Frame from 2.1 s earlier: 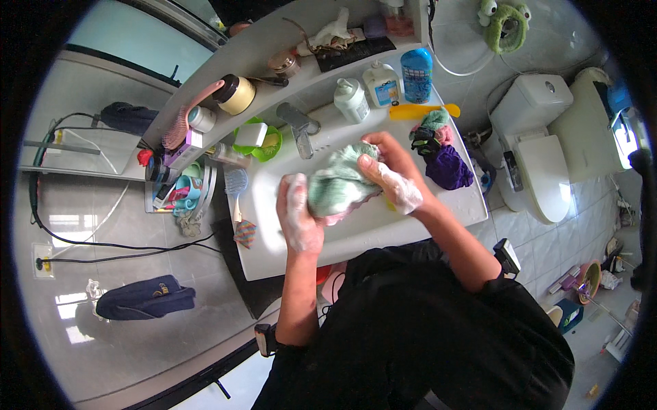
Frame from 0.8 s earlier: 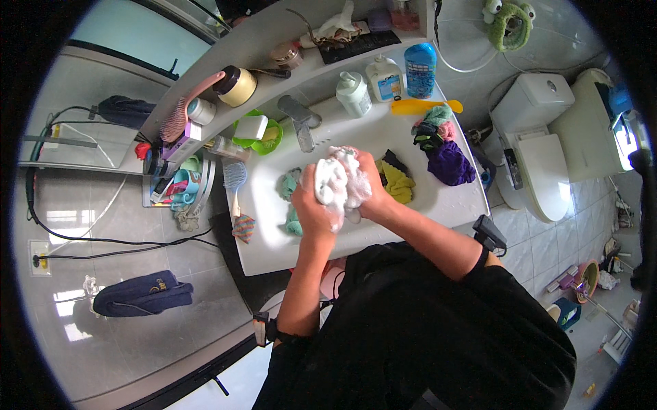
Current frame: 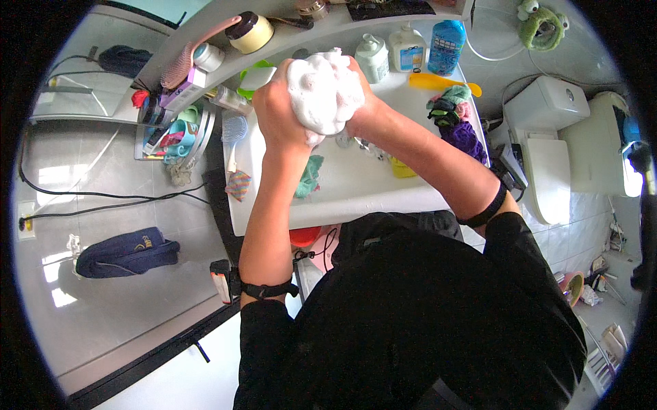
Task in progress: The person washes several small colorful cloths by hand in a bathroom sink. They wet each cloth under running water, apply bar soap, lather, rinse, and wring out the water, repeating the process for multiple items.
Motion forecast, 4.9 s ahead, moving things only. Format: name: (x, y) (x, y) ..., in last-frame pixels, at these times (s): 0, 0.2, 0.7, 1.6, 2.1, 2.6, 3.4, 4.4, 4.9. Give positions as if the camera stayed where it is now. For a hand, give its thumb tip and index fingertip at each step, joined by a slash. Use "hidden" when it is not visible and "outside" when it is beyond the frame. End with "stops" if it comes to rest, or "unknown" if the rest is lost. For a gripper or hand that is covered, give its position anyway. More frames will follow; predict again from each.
pink and mint green cloth: (324, 94) (327, 99) (327, 175) (357, 174) (323, 145) (342, 131) (329, 146) (339, 153) (339, 145)
left hand: (335, 80)/(311, 75) (330, 90)/(311, 86) (318, 158)/(321, 154) (356, 158)/(346, 149) (319, 137)/(317, 136) (332, 122)/(336, 124) (319, 133)/(315, 138) (329, 149)/(331, 141) (322, 133)/(318, 131)
right hand: (296, 92)/(299, 93) (307, 98)/(307, 90) (340, 167)/(336, 155) (372, 116)/(367, 124) (318, 136)/(327, 137) (338, 132)/(342, 127) (337, 126)/(336, 135) (330, 153)/(338, 153) (338, 143)/(337, 139)

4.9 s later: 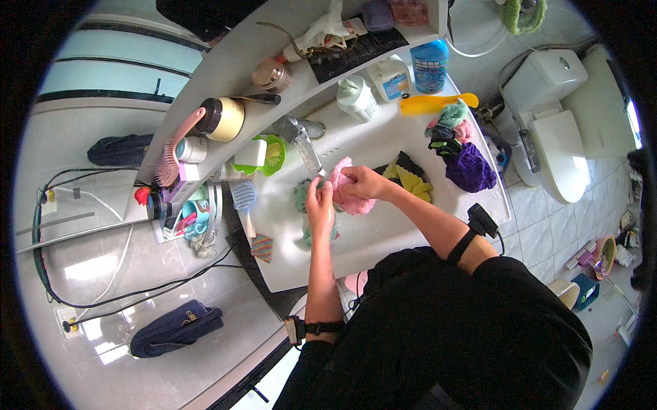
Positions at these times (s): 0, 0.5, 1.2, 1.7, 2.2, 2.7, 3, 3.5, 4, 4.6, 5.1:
pink and mint green cloth: (347, 192) (339, 190) (323, 194) (339, 185) (336, 179) (339, 189) (332, 193) (333, 182) (337, 171) (337, 178) (339, 191)
left hand: (327, 185)/(323, 181) (309, 192)/(313, 187) (296, 184)/(301, 178) (334, 193)/(336, 185) (318, 179)/(322, 177) (322, 176)/(335, 171) (318, 174)/(323, 176) (328, 176)/(318, 174) (328, 162)/(334, 157) (336, 168)/(331, 157) (332, 177)/(334, 170)
right hand: (345, 191)/(344, 186) (347, 179)/(341, 176) (347, 145)/(344, 153) (348, 157)/(329, 164) (341, 160)/(335, 167) (329, 159)/(333, 153) (328, 165)/(318, 180) (323, 162)/(310, 173) (337, 158)/(317, 165) (335, 168)/(321, 177) (338, 173)/(326, 180)

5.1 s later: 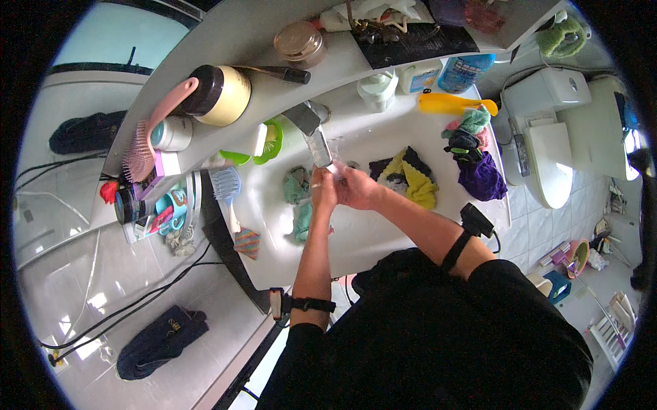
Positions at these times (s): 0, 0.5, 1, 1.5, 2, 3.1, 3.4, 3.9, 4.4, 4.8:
pink and mint green cloth: (337, 182) (337, 185) (344, 183) (344, 172) (351, 168) (347, 162) (343, 166) (330, 172) (353, 174) (350, 182)
left hand: (330, 167)/(331, 158) (325, 172)/(330, 169) (334, 180)/(336, 178) (339, 166)/(329, 159) (349, 161)/(344, 163) (332, 159)/(332, 160) (332, 160)/(332, 164) (309, 157)/(327, 155) (337, 151)/(349, 162) (338, 158)/(352, 165)
right hand: (336, 162)/(322, 170) (343, 150)/(328, 160) (354, 158)/(334, 175) (342, 153)/(334, 162) (351, 156)/(346, 168) (339, 151)/(337, 156) (333, 165)/(335, 161) (360, 150)/(356, 150) (382, 158)/(369, 163) (369, 162)/(361, 167)

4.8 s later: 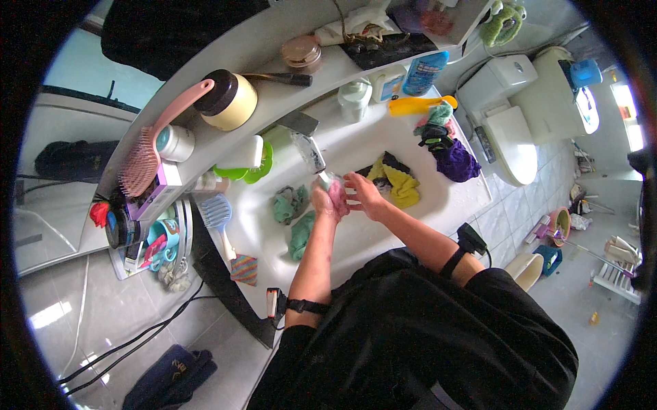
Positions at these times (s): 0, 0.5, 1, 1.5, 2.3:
pink and mint green cloth: (336, 196) (323, 192) (326, 184) (330, 191) (319, 220)
left hand: (321, 174)/(335, 179) (307, 187)/(298, 177) (297, 186)/(302, 179) (312, 169)/(323, 170) (310, 216)/(296, 196)
right hand: (351, 171)/(344, 179) (320, 168)/(310, 183) (324, 157)/(315, 171) (379, 162)/(368, 173) (315, 195)/(310, 209)

